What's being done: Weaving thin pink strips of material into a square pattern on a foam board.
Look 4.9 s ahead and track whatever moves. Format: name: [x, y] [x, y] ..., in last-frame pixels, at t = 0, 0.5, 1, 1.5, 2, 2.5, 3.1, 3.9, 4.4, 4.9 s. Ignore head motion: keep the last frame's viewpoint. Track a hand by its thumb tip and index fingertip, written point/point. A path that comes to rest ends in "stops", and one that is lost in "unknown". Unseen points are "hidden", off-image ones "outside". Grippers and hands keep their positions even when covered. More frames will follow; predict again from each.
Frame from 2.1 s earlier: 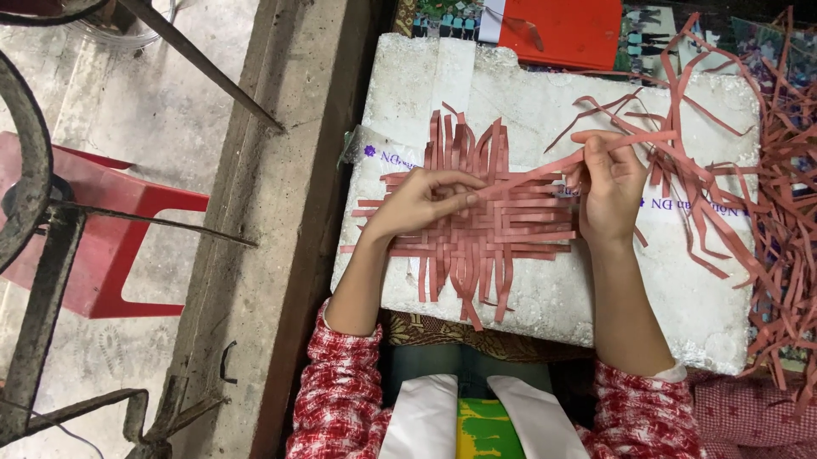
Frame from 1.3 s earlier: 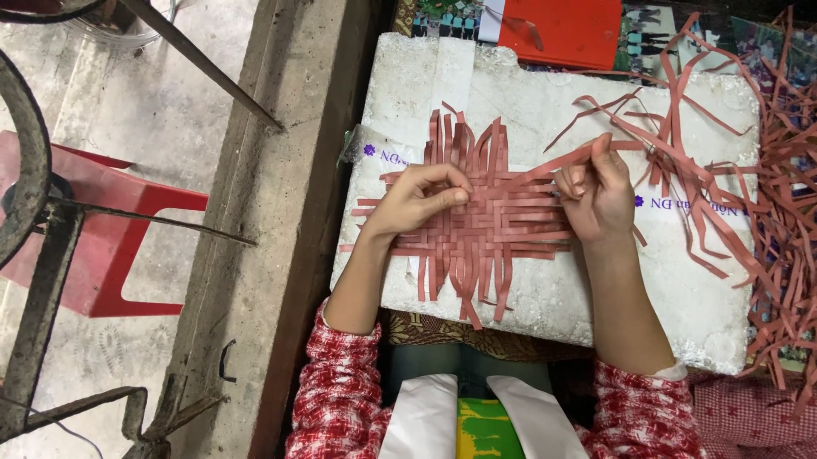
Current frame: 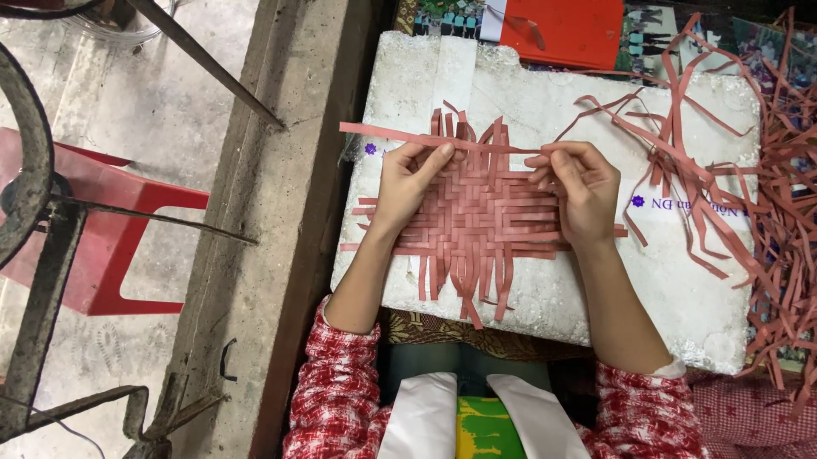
thin pink weaving strip: [457, 144] [455, 147] [457, 147] [543, 87] [500, 127] [493, 125] [491, 127] [497, 118] stops
left hand: [455, 147]/[457, 144] [442, 140]/[446, 142] [456, 152]/[459, 146] [428, 135]/[427, 117] [463, 207]/[464, 182] [460, 212]/[451, 179] [462, 210]/[452, 178] [436, 155]/[422, 124] [442, 159]/[450, 149] [440, 159]/[440, 150]
right hand: [557, 149]/[548, 148] [533, 173]/[526, 178] [536, 155]/[543, 141] [557, 156]/[538, 156] [527, 167]/[517, 170] [520, 163]/[512, 166] [517, 165]/[509, 168] [523, 162]/[513, 163] stops

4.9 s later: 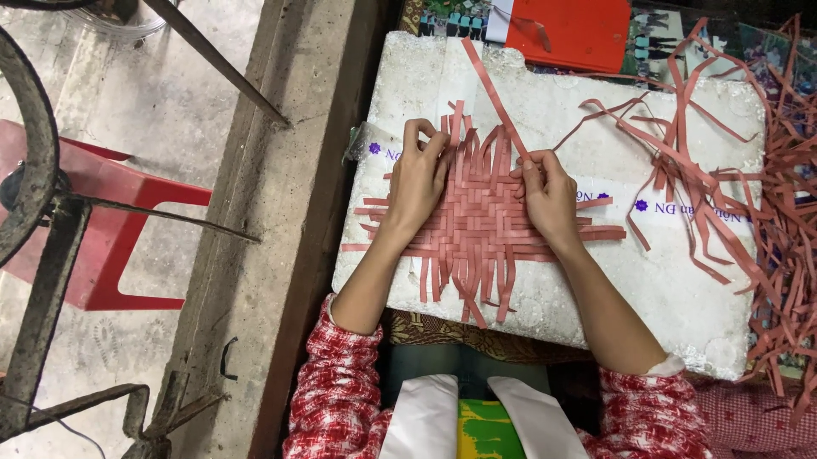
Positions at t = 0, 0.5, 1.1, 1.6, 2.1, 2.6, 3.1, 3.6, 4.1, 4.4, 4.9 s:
thin pink weaving strip: [506, 120] [506, 119] [507, 120] [506, 120] [505, 118] [493, 127] [497, 111] [499, 108] [509, 103] [516, 102] [520, 101]
left hand: [447, 157]/[448, 149] [447, 155]/[444, 144] [448, 151]/[441, 137] [451, 157]/[429, 128] [469, 142]/[458, 150] [470, 156]/[458, 137] [472, 162]/[463, 139] [478, 152]/[470, 150] [490, 159]/[479, 145] stops
right hand: [531, 163]/[521, 165] [530, 162]/[520, 165] [531, 163]/[520, 164] [530, 163]/[521, 163] [530, 163]/[521, 164] [525, 168]/[516, 167] [518, 159]/[510, 158] [515, 158]/[505, 157] [517, 158]/[508, 156] [520, 158]/[512, 156] [520, 161]/[514, 156]

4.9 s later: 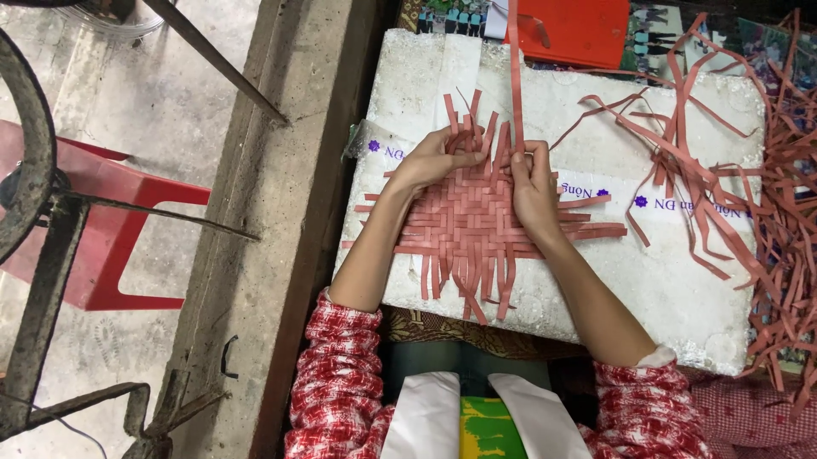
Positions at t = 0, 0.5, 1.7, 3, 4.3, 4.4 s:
thin pink weaving strip: [517, 97] [528, 97] [543, 94] [491, 133] [483, 163] [483, 162]
left hand: [483, 158]/[481, 137] [485, 157]/[486, 139] [474, 160]/[482, 138] [464, 168]/[485, 159] [459, 120]/[460, 101] [451, 119]/[441, 103]
right hand: [518, 158]/[512, 152] [523, 153]/[517, 150] [534, 149]/[530, 149] [523, 158]/[511, 147] [534, 166]/[519, 157] [534, 166]/[518, 157]

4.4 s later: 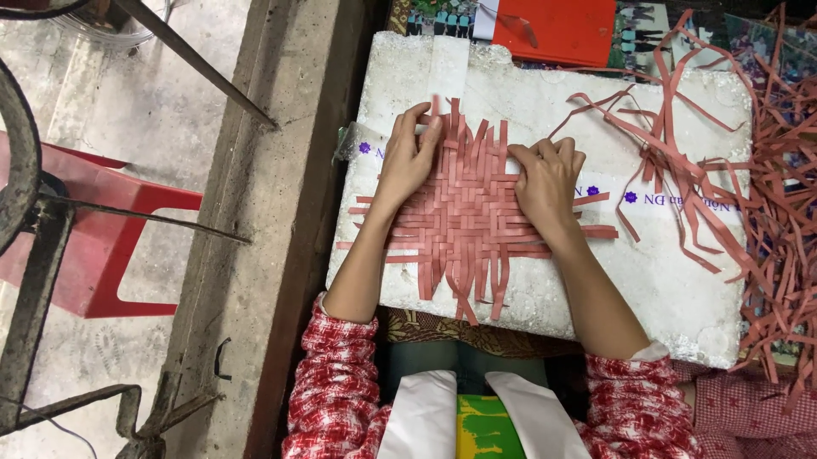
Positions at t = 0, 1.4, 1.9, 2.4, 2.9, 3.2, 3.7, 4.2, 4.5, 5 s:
left hand: [440, 122]/[431, 106] [422, 164]/[411, 148] [459, 237]/[447, 160] [459, 236]/[447, 161] [413, 156]/[409, 133] [403, 161]/[394, 164] [389, 165]/[378, 160] [460, 224]/[445, 168] stops
right hand: [526, 166]/[510, 157] [520, 163]/[510, 151] [476, 190]/[493, 161] [473, 190]/[490, 165] [473, 190]/[493, 161] [471, 190]/[492, 161] [473, 190]/[488, 163] [473, 192]/[490, 166] [475, 193]/[491, 167] [475, 193]/[492, 173]

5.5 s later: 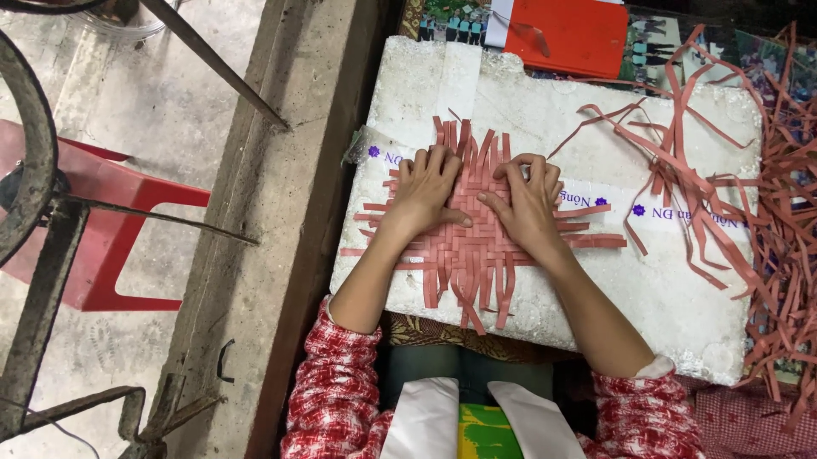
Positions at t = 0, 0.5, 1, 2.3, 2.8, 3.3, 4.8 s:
left hand: [466, 227]/[455, 175] [450, 233]/[448, 177] [451, 227]/[447, 179] [426, 163]/[425, 162] [430, 164]/[429, 164] [428, 165]/[426, 165] [432, 218]/[424, 172]
right hand: [481, 195]/[499, 180] [478, 197]/[498, 179] [479, 195]/[496, 179] [451, 229]/[425, 220] [451, 229]/[431, 222] [450, 230]/[432, 222] [497, 215]/[511, 177]

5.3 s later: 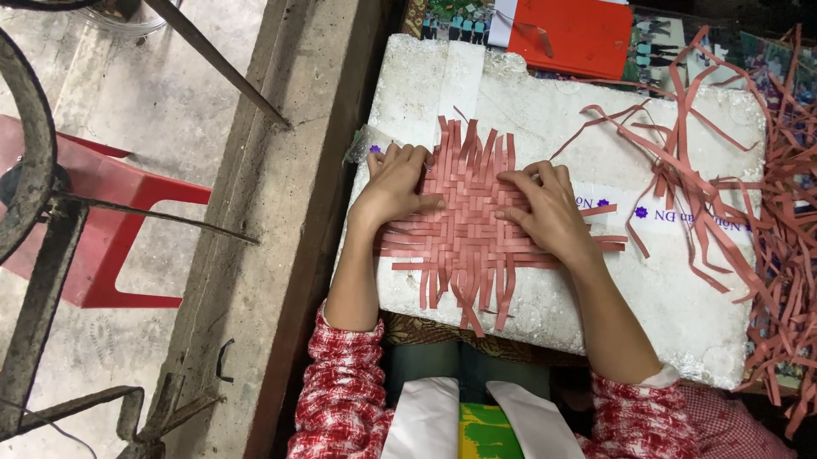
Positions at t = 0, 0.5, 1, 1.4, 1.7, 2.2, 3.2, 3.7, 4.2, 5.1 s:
left hand: [441, 209]/[428, 168] [455, 243]/[449, 178] [457, 244]/[453, 180] [455, 242]/[454, 180] [457, 242]/[454, 180] [457, 242]/[454, 180] [468, 216]/[454, 176] [467, 202]/[456, 177] [468, 203]/[454, 177] [469, 192]/[455, 175]
right hand: [498, 216]/[501, 180] [500, 216]/[501, 183] [499, 216]/[503, 181] [498, 215]/[502, 183] [497, 214]/[501, 183] [500, 218]/[514, 183] [481, 252]/[478, 216] [463, 275]/[465, 244] [462, 269]/[467, 243] [459, 267]/[461, 240]

